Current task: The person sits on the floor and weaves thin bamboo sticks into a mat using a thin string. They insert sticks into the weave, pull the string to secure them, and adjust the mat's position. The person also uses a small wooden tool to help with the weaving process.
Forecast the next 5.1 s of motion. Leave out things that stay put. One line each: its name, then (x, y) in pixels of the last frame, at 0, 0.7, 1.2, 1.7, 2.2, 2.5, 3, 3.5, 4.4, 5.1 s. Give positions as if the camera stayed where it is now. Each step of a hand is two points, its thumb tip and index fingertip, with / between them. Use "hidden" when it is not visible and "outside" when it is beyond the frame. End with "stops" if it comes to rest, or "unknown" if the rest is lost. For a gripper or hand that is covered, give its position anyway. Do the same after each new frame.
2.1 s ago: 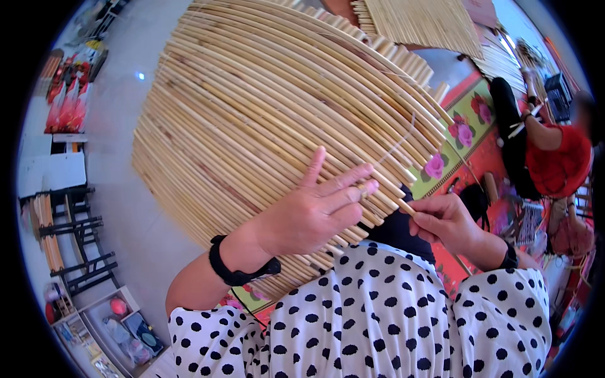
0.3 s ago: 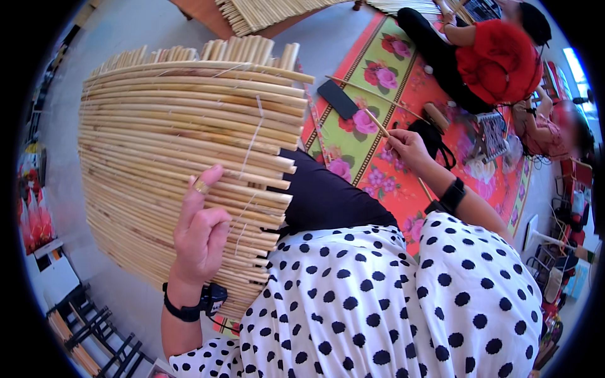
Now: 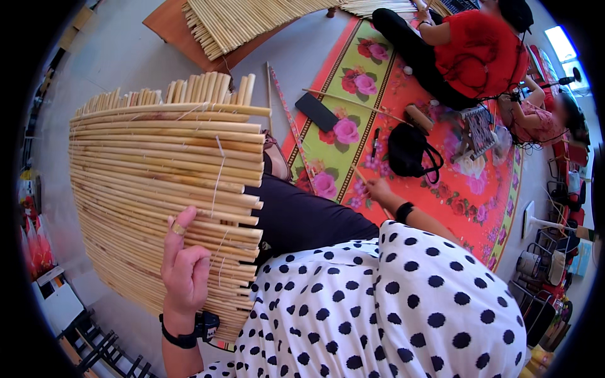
woven bamboo stick mat: (170, 194) (163, 188) (153, 196) (154, 188) (157, 182) (157, 175) (154, 181) (158, 165) (148, 205) (155, 223)
thin bamboo stick: (269, 102) (269, 102) (269, 102) (269, 102) (269, 116) (270, 115) (270, 120) (267, 79) (342, 124) (347, 180)
left hand: (203, 251)/(201, 255) (199, 256)/(199, 256) (195, 255)/(193, 254) (196, 261)/(197, 261) (197, 260)/(199, 255) (196, 255)/(197, 250) (197, 261)/(198, 253) (201, 251)/(202, 249) (214, 230)/(212, 231) (219, 229)/(217, 232)
right hand: (364, 184)/(361, 186) (348, 169)/(346, 164) (288, 136)/(282, 131) (264, 130)/(256, 124) (254, 122)/(253, 122) (257, 113)/(256, 113) (255, 126)/(254, 126) (249, 73)/(249, 66) (335, 134)/(330, 153) (352, 194)/(344, 185)

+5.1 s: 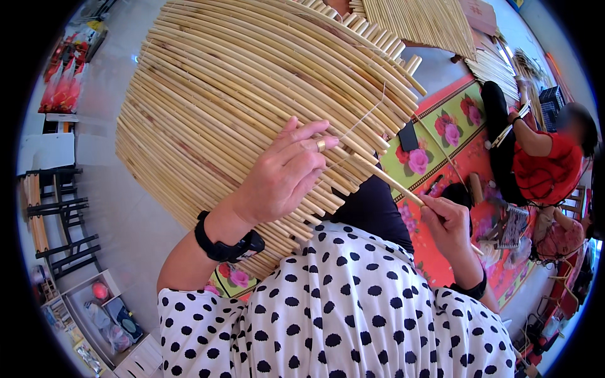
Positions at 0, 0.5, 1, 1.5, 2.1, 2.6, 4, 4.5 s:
woven bamboo stick mat: (260, 118) (263, 115) (273, 108) (269, 108) (279, 109) (280, 109) (278, 108) (273, 108)
thin bamboo stick: (414, 198) (411, 198) (401, 192) (401, 183) (408, 203) stops
left hand: (320, 165)/(321, 166) (320, 171)/(321, 172) (324, 178)/(321, 182) (325, 176)/(325, 179) (323, 170)/(324, 169) (324, 166)/(327, 170) (319, 179)/(321, 185) (315, 179)/(314, 183)
right hand: (425, 208)/(422, 198) (418, 203)/(415, 196) (386, 177)/(377, 179) (374, 171)/(379, 186) (409, 199)/(400, 193) (405, 193)/(392, 201) (408, 206)/(401, 188) (418, 197)/(414, 183)

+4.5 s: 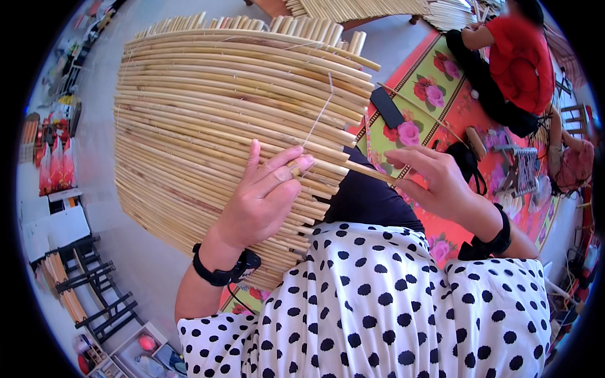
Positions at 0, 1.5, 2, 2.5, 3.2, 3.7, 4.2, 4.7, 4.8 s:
woven bamboo stick mat: (232, 137) (260, 121) (240, 132) (238, 134) (236, 146) (229, 146) stops
thin bamboo stick: (402, 184) (413, 196) (419, 193) (501, 157) (449, 154) (411, 149) (402, 149) (400, 174) (399, 175)
left hand: (292, 189)/(291, 193) (279, 181)/(282, 186) (285, 185)/(289, 184) (289, 187)/(291, 188) (291, 188)/(291, 189) (298, 205)/(296, 210) (296, 195)/(298, 197) stops
right hand: (401, 174)/(392, 161) (393, 238)/(395, 231) (401, 203)/(405, 177) (531, 133)/(505, 133) (488, 115)/(484, 114) (464, 132)/(457, 121) (450, 147)/(442, 137) (448, 172)/(438, 175) (449, 172)/(433, 174)

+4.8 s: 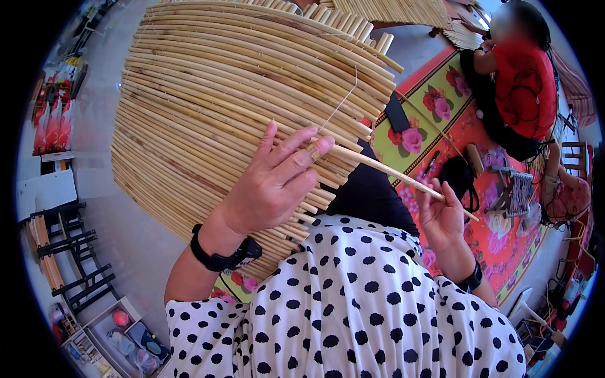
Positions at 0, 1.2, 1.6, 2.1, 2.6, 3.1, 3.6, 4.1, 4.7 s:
woven bamboo stick mat: (244, 121) (240, 122) (239, 117) (239, 118) (243, 115) (246, 112) (243, 114) (247, 115) (237, 110)
left hand: (303, 178)/(303, 180) (303, 168)/(304, 167) (301, 164)/(304, 164) (301, 163)/(302, 162) (301, 164)/(302, 163) (302, 173)/(300, 175) (303, 175)/(303, 177) (317, 174)/(307, 178) (310, 170)/(309, 173)
right hand: (450, 182)/(435, 181) (396, 182)/(390, 167) (394, 174)/(384, 167) (402, 177)/(396, 160) (392, 176)/(380, 166) (388, 171)/(378, 166) (389, 169)/(378, 165) (391, 168)/(380, 162) (397, 157)/(389, 144)

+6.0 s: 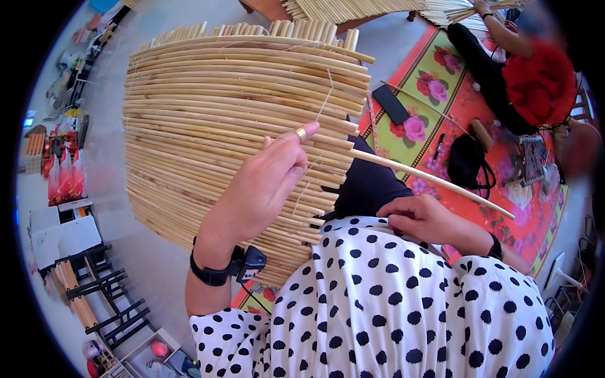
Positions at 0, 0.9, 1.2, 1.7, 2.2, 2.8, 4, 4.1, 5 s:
woven bamboo stick mat: (236, 137) (253, 130) (253, 137) (240, 139) (237, 141) (224, 151) stops
thin bamboo stick: (425, 176) (439, 179) (437, 177) (424, 171) (433, 161) (404, 32) (311, 75) (307, 77) (305, 66)
needle with thin string: hidden hidden hidden hidden hidden (282, 154) (299, 161) (304, 164) (273, 152)
left hand: (296, 169)/(295, 168) (299, 171)/(298, 175) (301, 173)/(301, 173) (307, 174)/(305, 172) (288, 165)/(289, 166) (279, 163)/(277, 151) (288, 169)/(289, 159) (295, 174)/(293, 164) (272, 157)/(274, 147)
right hand: (392, 222)/(382, 218) (373, 214)/(362, 214) (376, 203)/(364, 209) (406, 171)/(391, 158) (429, 159)/(419, 153) (397, 173)/(401, 183) (315, 149)/(313, 157) (316, 151)/(318, 157) (360, 122)/(341, 151)

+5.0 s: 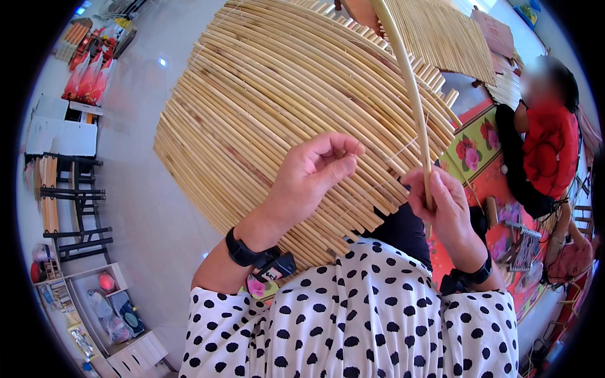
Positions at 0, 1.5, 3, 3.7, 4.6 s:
thin bamboo stick: (414, 99) (421, 228) (414, 231) (412, 230) (430, 230)
needle with thin string: (357, 156) (385, 222) (379, 226) (380, 223) (364, 188)
left hand: (356, 160)/(359, 152) (379, 216)/(382, 217) (375, 228)/(374, 219) (375, 225)/(375, 215) (369, 195)/(367, 184)
right hand: (435, 168)/(406, 182) (412, 230)/(408, 218) (401, 233)/(398, 222) (399, 232)/(396, 221) (400, 238)/(406, 219)

